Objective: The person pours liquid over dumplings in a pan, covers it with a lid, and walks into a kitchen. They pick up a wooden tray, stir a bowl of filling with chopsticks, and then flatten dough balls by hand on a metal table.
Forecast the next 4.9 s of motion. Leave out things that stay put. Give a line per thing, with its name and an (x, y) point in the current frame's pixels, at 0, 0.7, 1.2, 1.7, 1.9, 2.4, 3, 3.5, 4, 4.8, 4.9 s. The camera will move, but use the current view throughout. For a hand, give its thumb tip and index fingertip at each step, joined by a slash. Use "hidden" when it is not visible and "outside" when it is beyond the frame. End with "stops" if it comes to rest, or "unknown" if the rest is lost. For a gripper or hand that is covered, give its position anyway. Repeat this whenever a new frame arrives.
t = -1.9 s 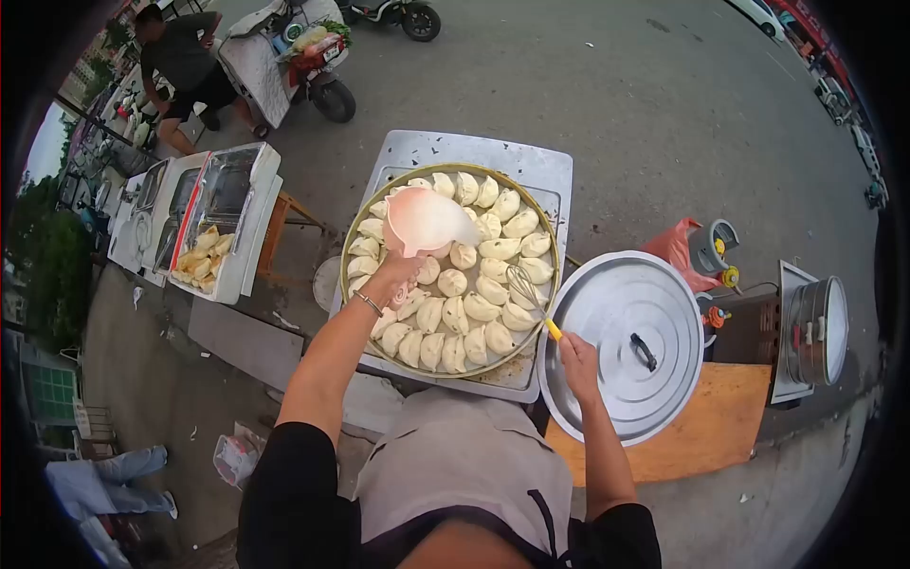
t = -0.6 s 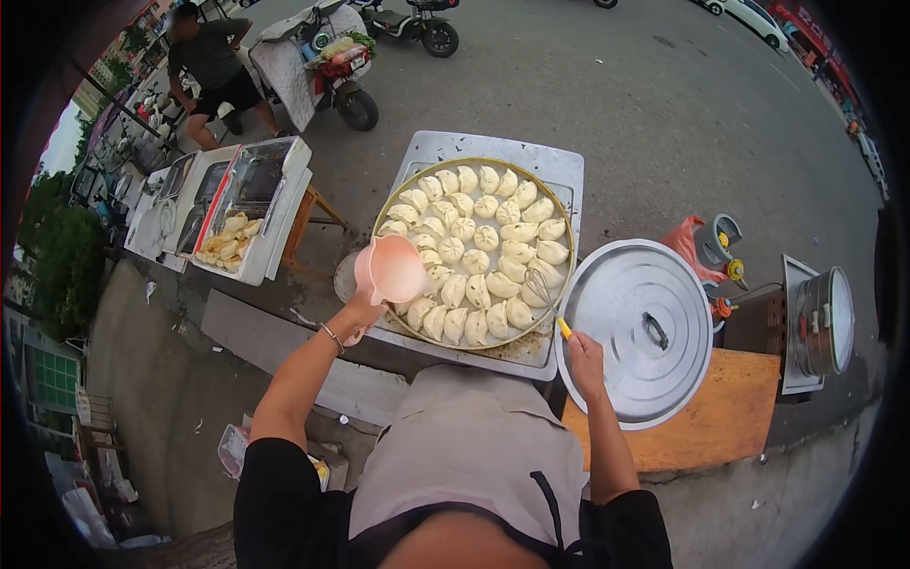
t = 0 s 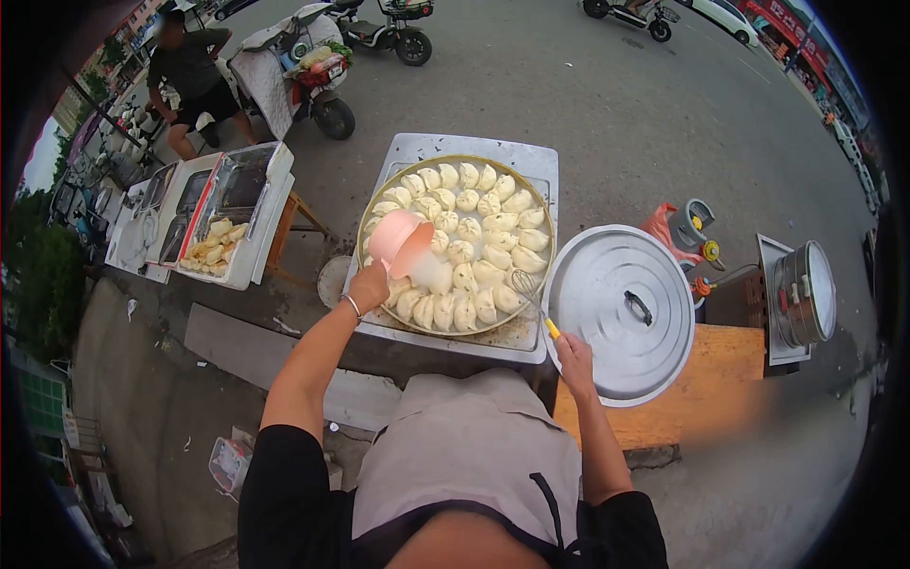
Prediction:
pink plastic ladle: (400, 243) (448, 290) (369, 262) (312, 292) (291, 303) (262, 353) (293, 321) (472, 371) (579, 501) (542, 449) (538, 444)
whisk with yellow handle: (536, 303) (456, 301) (382, 276) (331, 301) (312, 309) (290, 359) (314, 328) (463, 381) (566, 509) hidden hidden
large round metal lid: (620, 314) (620, 314) (616, 313) (629, 296) (570, 259) (452, 240) stops
left hand: (382, 282)/(377, 271) (458, 338)/(451, 340) (392, 311)/(390, 316) (347, 329)/(346, 337) (330, 337)/(329, 344) (309, 383)/(309, 387) (320, 361)/(326, 364) (459, 413)/(467, 411) (518, 524)/(523, 513) (397, 466)/(394, 461) (401, 467)/(398, 461)
right hand: (560, 339)/(551, 337) (484, 331)/(488, 308) (634, 315)/(643, 309) (658, 288)/(665, 280) (594, 247)/(597, 232) (452, 218)/(449, 204) (405, 261)/(411, 250) (464, 431)/(467, 426) (538, 527)/(530, 525) (536, 470)/(542, 469) (524, 497)/(526, 496)

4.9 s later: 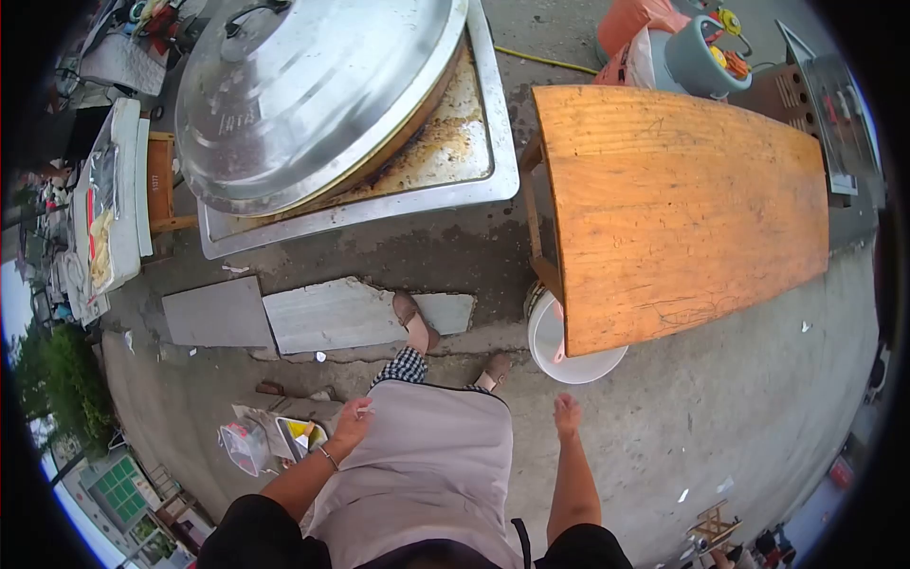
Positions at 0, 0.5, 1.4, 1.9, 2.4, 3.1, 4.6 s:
large round metal lid: (320, 88) (320, 88) (278, 69) (231, 86) (94, 213) hidden hidden
left hand: (372, 413)/(368, 403) (264, 396)/(262, 388) (327, 484)/(330, 479) (311, 477)/(314, 473) (296, 479)/(300, 475) (228, 467)/(227, 466) (170, 495)/(172, 495)
right hand: (556, 400)/(559, 395) (505, 282)/(509, 272) (258, 42)/(263, 8) (228, 44)/(220, 11) (130, 263)/(121, 262) (144, 311)/(148, 308) (124, 418)/(125, 415)

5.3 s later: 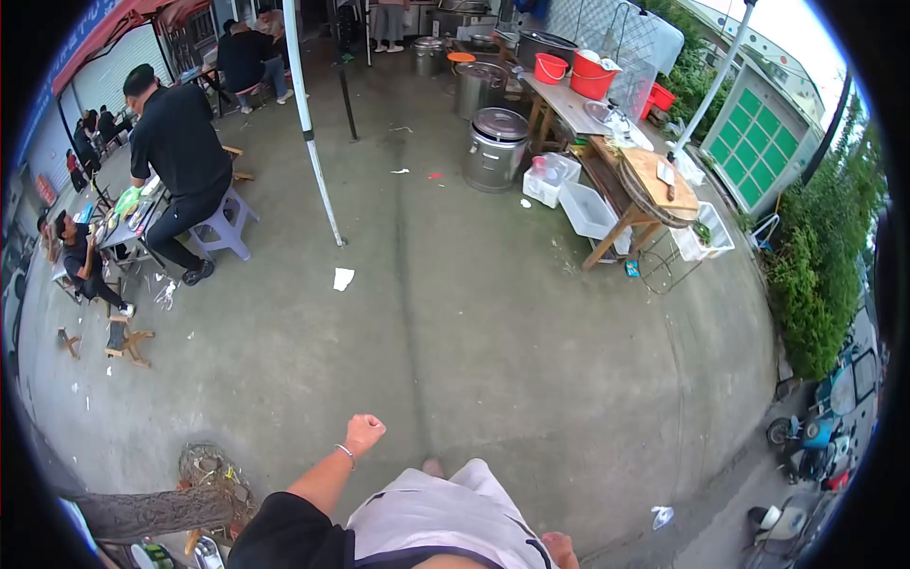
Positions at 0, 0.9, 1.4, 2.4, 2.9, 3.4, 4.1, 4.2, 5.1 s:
left hand: (380, 427)/(379, 429) (379, 285)/(380, 288) (374, 125)/(374, 128) (354, 78)/(354, 79) (341, 56)/(342, 58) (329, 49)/(330, 50) (316, 37)/(317, 37) (314, 36)/(315, 37) (307, 26)/(308, 26)
right hand: (546, 537)/(544, 536) (547, 215)/(545, 218) (514, 156)/(512, 162) (427, 64)/(426, 65) (409, 48)/(408, 47) (376, 34)/(376, 35) (364, 31)/(364, 32) (362, 34)/(362, 34) (340, 19)/(340, 20)

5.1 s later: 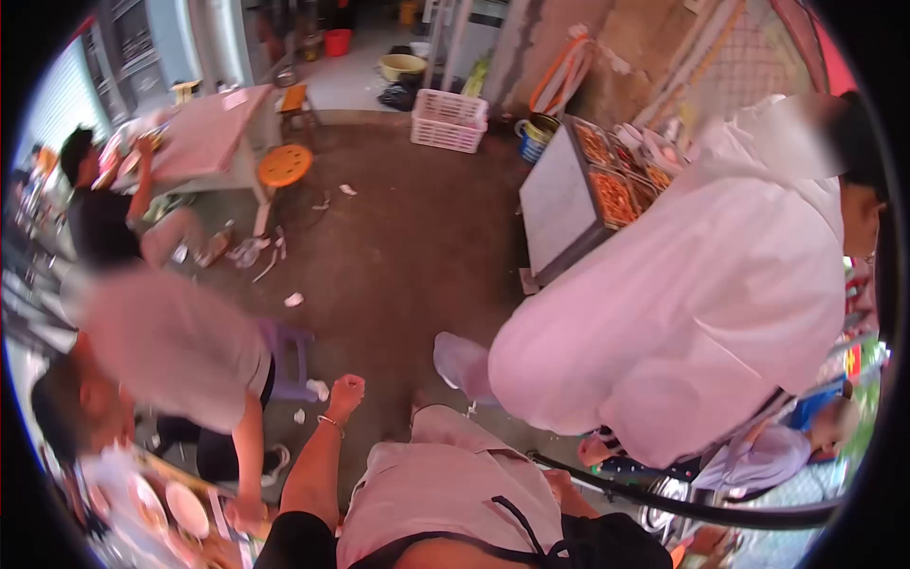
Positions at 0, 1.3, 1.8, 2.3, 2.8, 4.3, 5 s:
left hand: (360, 384)/(361, 384) (349, 117)/(349, 118) (362, 91)/(362, 93) (330, 106)/(332, 107) (308, 56)/(309, 57) outside (365, 1)/(364, 1)
right hand: (540, 475)/(539, 475) (456, 203)/(455, 206) (463, 147)/(463, 149) (439, 69)/(439, 71) (407, 50)/(408, 53) (395, 11)/(395, 11) (415, 5)/(415, 6)

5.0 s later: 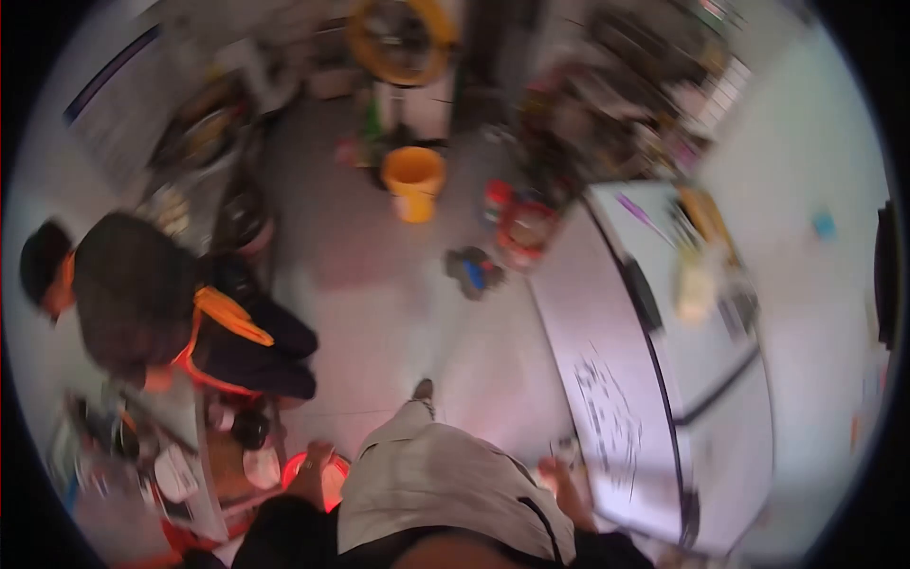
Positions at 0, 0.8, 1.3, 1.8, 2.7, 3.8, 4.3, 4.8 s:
reddish wooden tray: (707, 228) (707, 228) (706, 227) (726, 200) (409, 90) (261, 52) (247, 63) (220, 84)
left hand: (334, 445)/(332, 454) (422, 296)/(421, 299) (456, 252)/(455, 256) (425, 278)/(427, 282) (343, 170)/(345, 171) (258, 65)/(262, 68) (243, 68)/(245, 70) (211, 99)/(215, 105)
right hand: (538, 459)/(536, 459) (681, 208)/(675, 204) (694, 217)/(691, 216) (695, 199)/(693, 200) (434, 97)/(431, 103) (290, 47)/(285, 56) (288, 44)/(288, 50) (250, 66)/(249, 69)

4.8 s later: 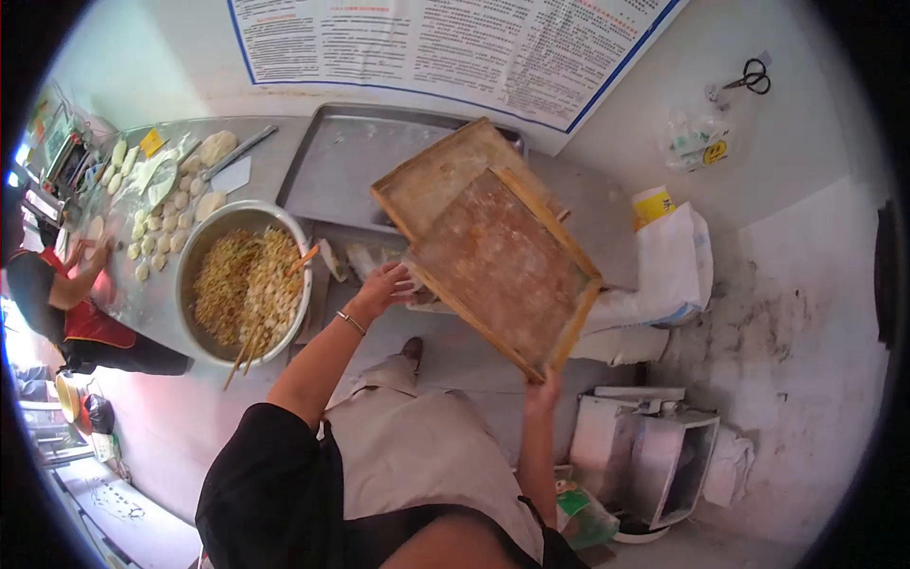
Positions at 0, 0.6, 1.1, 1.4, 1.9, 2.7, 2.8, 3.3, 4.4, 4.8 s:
reddish wooden tray: (505, 270) (485, 193) (583, 222) (616, 233) (619, 218) hidden hidden hidden (470, 226) (470, 226)
light brown wooden tray: (448, 174) (436, 238) (542, 271) (587, 281) (582, 261) stops
metal bowl of filling: (245, 283) (245, 283) (245, 283) (245, 283) (245, 283) (245, 283) (245, 283) (245, 283) (228, 292) (228, 284)
left hand: (406, 263)/(409, 270) (444, 247)/(446, 249) (558, 285)/(554, 280) (604, 291)/(602, 291) (614, 297)/(613, 301) (397, 499)/(397, 500) (406, 512)/(406, 513) (344, 476)/(339, 475) (199, 359)/(202, 352) (180, 324)/(184, 319)
right hand: (548, 364)/(547, 356) (506, 275)/(508, 278) (603, 309)/(605, 298) (648, 297)/(643, 292) (645, 275)/(652, 262) (815, 334)/(729, 403) (816, 396)/(717, 445) (590, 408)/(499, 420) (289, 314)/(299, 318) (270, 339)/(280, 350)

